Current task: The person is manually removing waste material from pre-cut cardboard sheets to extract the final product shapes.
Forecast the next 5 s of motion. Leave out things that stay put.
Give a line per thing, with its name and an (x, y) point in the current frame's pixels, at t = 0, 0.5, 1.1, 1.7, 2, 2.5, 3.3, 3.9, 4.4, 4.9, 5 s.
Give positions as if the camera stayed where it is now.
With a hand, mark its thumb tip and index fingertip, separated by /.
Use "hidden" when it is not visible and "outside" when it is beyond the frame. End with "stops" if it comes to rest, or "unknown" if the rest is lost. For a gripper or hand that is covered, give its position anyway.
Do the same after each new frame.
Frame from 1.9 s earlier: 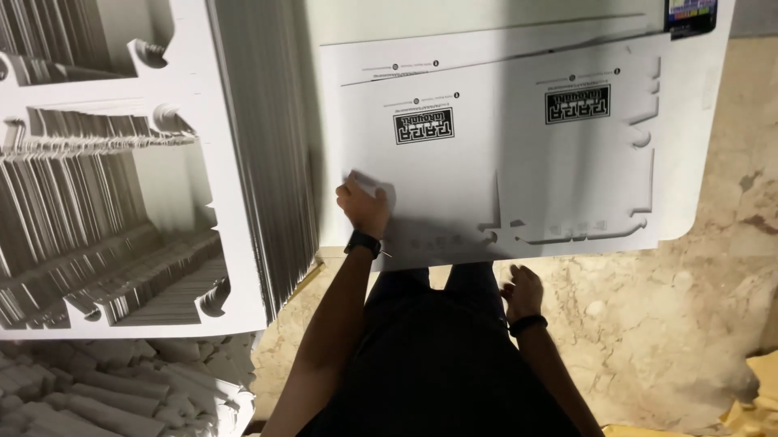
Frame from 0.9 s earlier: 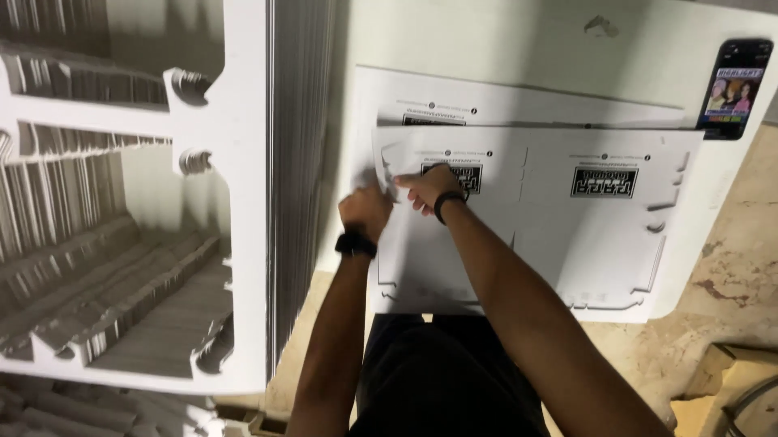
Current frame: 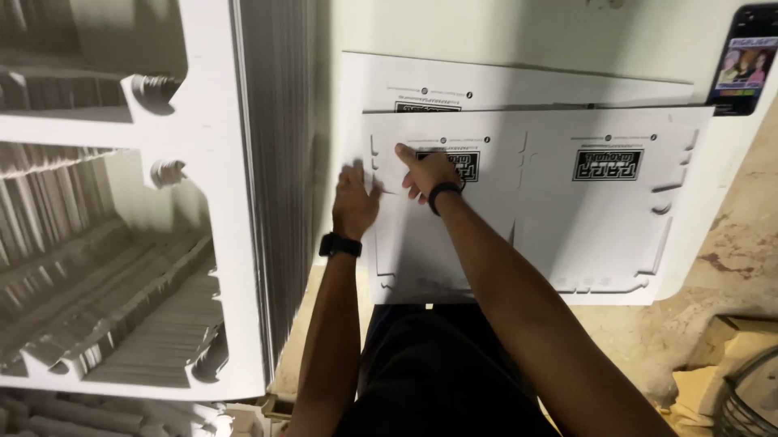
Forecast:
stack of white die-cut cardboard sheets: (518, 204) (520, 209) (517, 209) (517, 209) (519, 209) (523, 205) (526, 219) (517, 209) (547, 229) (531, 207) (520, 205)
left hand: (378, 182)/(362, 174) (375, 209)/(370, 189) (374, 211)/(369, 207) (383, 224)/(362, 198) (384, 228)/(366, 213) (394, 230)/(378, 214) (390, 229)/(376, 208) (383, 134)/(364, 123) (442, 172)/(436, 152) (404, 155)/(383, 140) (427, 151)/(389, 129)
right hand: (396, 149)/(402, 186) (382, 217)/(403, 237) (382, 210)/(398, 227) (391, 225)/(407, 234) (390, 227)/(406, 236) (403, 227)/(406, 237) (509, 164)/(512, 162) (445, 186)/(455, 204) (445, 183)/(457, 203) (492, 117)/(488, 99) (494, 116)/(489, 101)

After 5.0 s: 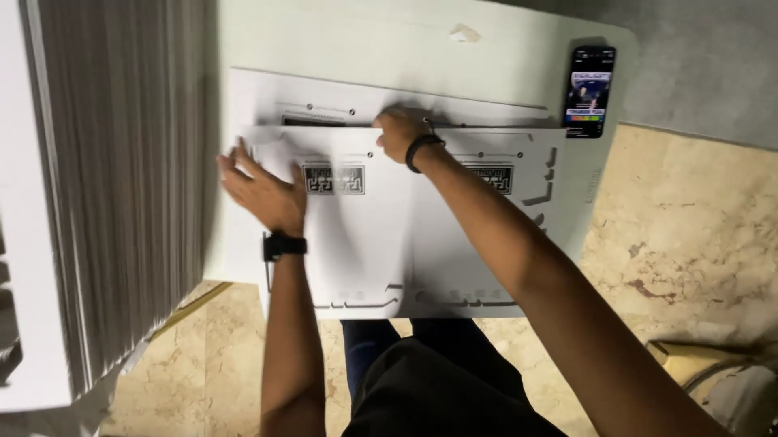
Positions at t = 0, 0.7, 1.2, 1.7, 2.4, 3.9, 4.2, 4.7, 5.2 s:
stack of white die-cut cardboard sheets: (411, 221) (412, 222) (407, 220) (406, 218) (406, 224) (409, 221) (411, 220) (419, 225) (423, 233)
left hand: (301, 163)/(252, 138) (403, 187)/(359, 140) (401, 188)/(376, 145) (403, 180)/(376, 141) (400, 191)/(368, 157) (390, 174)/(362, 142) (400, 221)/(374, 180) (404, 223)/(363, 176) (403, 222)/(356, 175)
right hand: (379, 137)/(376, 124) (382, 142)/(375, 134) (379, 151)/(374, 145) (371, 140)/(369, 131) (343, 150)/(341, 136) (485, 189)/(514, 159) (529, 248)/(557, 239) (538, 247)/(545, 244) (511, 288)/(521, 292)

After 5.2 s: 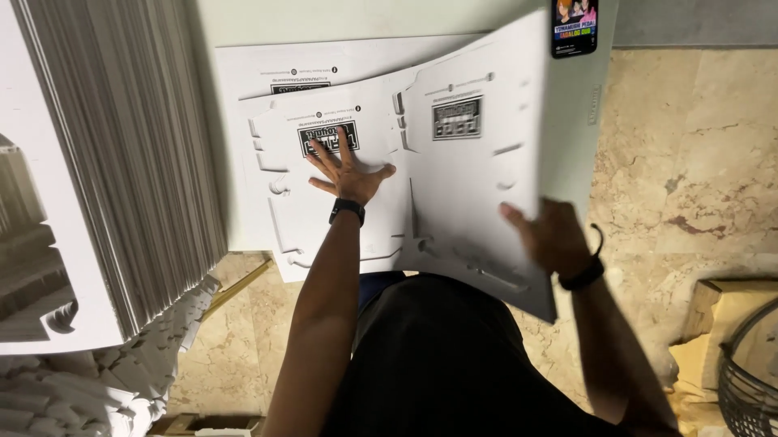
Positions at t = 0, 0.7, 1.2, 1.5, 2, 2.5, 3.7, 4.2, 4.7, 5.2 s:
stack of white die-cut cardboard sheets: (407, 172) (408, 189) (402, 183) (392, 187) (403, 178) (401, 173) (397, 166) (423, 150) (429, 150) (395, 129)
bundle of white cardboard box blanks: hidden hidden hidden hidden hidden (333, 188) (330, 205) (232, 268) outside outside
left hand: (392, 169)/(339, 129) (387, 177)/(338, 131) (399, 193)/(356, 139) (396, 196)/(354, 141) (373, 193)/(349, 155) (293, 268)/(293, 276) (317, 246)/(324, 249) (221, 296)/(220, 310) outside outside
right hand: (493, 207)/(509, 213) (478, 269)/(501, 276) (496, 222)/(526, 241) (479, 269)/(494, 267) (551, 202)/(560, 193) (526, 193)/(548, 161) (394, 231)/(391, 222) (426, 211)/(421, 204) (413, 214)/(411, 203) (389, 193)/(387, 182)

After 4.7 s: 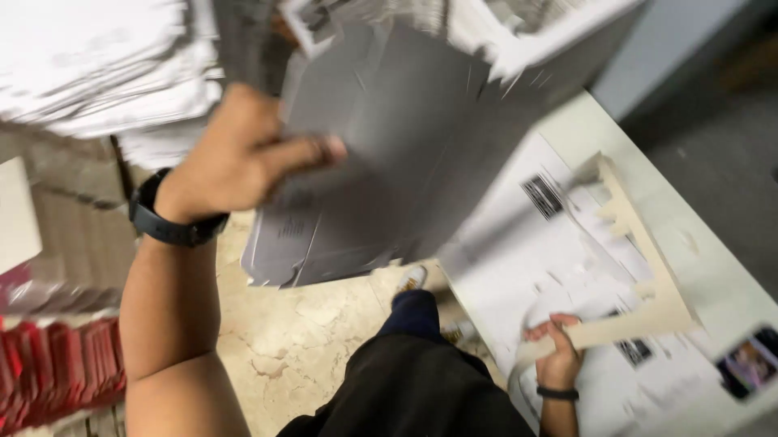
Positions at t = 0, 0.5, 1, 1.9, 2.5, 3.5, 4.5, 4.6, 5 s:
stack of white die-cut cardboard sheets: (608, 310) (580, 278) (550, 284) (557, 312) (557, 315) (566, 319) (548, 315) stops
bundle of white cardboard box blanks: (383, 158) outside (56, 42) hidden hidden hidden hidden hidden hidden
left hand: (337, 148)/(272, 178) outside (135, 142)/(147, 179) (552, 300)/(553, 286) (593, 298)/(587, 277) (605, 302)/(606, 277) (578, 292)/(563, 272) (552, 301)/(544, 283) (544, 317)/(526, 300)
right hand: (549, 325)/(555, 318) (528, 298)/(531, 293) (477, 297)/(493, 294) outside (641, 413)/(655, 429) (681, 422)/(676, 422) outside outside (625, 429)/(659, 425)

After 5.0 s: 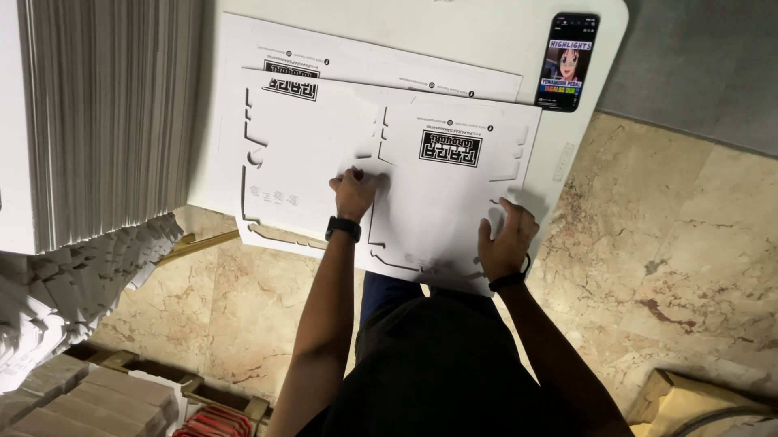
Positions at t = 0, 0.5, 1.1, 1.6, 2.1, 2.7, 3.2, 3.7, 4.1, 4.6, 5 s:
left hand: (381, 181)/(361, 177) (379, 183)/(371, 180) (376, 184)/(375, 184) (376, 188)/(370, 181) (375, 191)/(369, 181) (369, 189)/(366, 185) (371, 179)/(364, 185) (370, 178)/(364, 178) (369, 179)/(344, 164) (380, 178)/(348, 164) (386, 180)/(353, 167)
right hand: (484, 223)/(500, 200) (390, 182)/(400, 202) (379, 180)/(388, 192) (385, 189)/(393, 200) (377, 174)/(390, 192) (378, 178)/(389, 195) (381, 179)/(393, 194) (388, 177)/(391, 193) (380, 177)/(390, 196) stops

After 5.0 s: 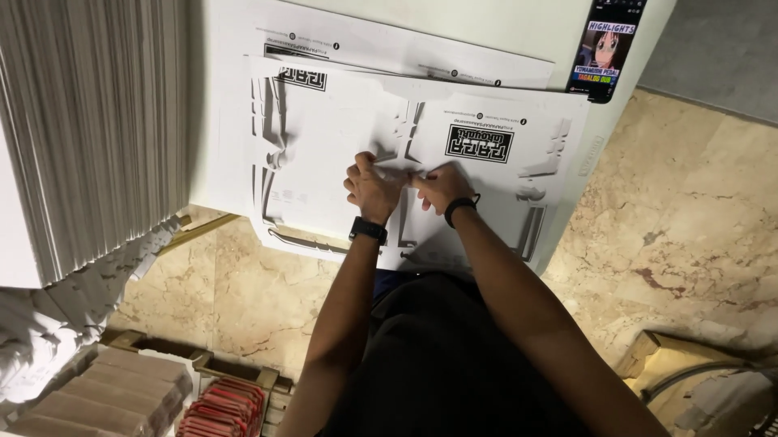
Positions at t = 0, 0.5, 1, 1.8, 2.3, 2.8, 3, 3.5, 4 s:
stack of white die-cut cardboard sheets: (404, 172) (403, 172) (399, 174) (414, 184) (396, 177) stops
left hand: (410, 177)/(373, 162) (409, 173)/(393, 179) (405, 173)/(391, 185) (413, 198)/(414, 187) (402, 181)/(387, 205) (403, 180)/(385, 181) (364, 201)/(352, 195) (289, 192)/(262, 144) (277, 181)/(269, 141)
right hand: (408, 183)/(418, 200) (408, 179)/(419, 196) (407, 179)/(420, 196) (426, 186)/(422, 186) (458, 167)/(458, 168) (599, 23)/outside (590, 91)/(606, 75) (529, 231)/(544, 181) (538, 223)/(542, 190)

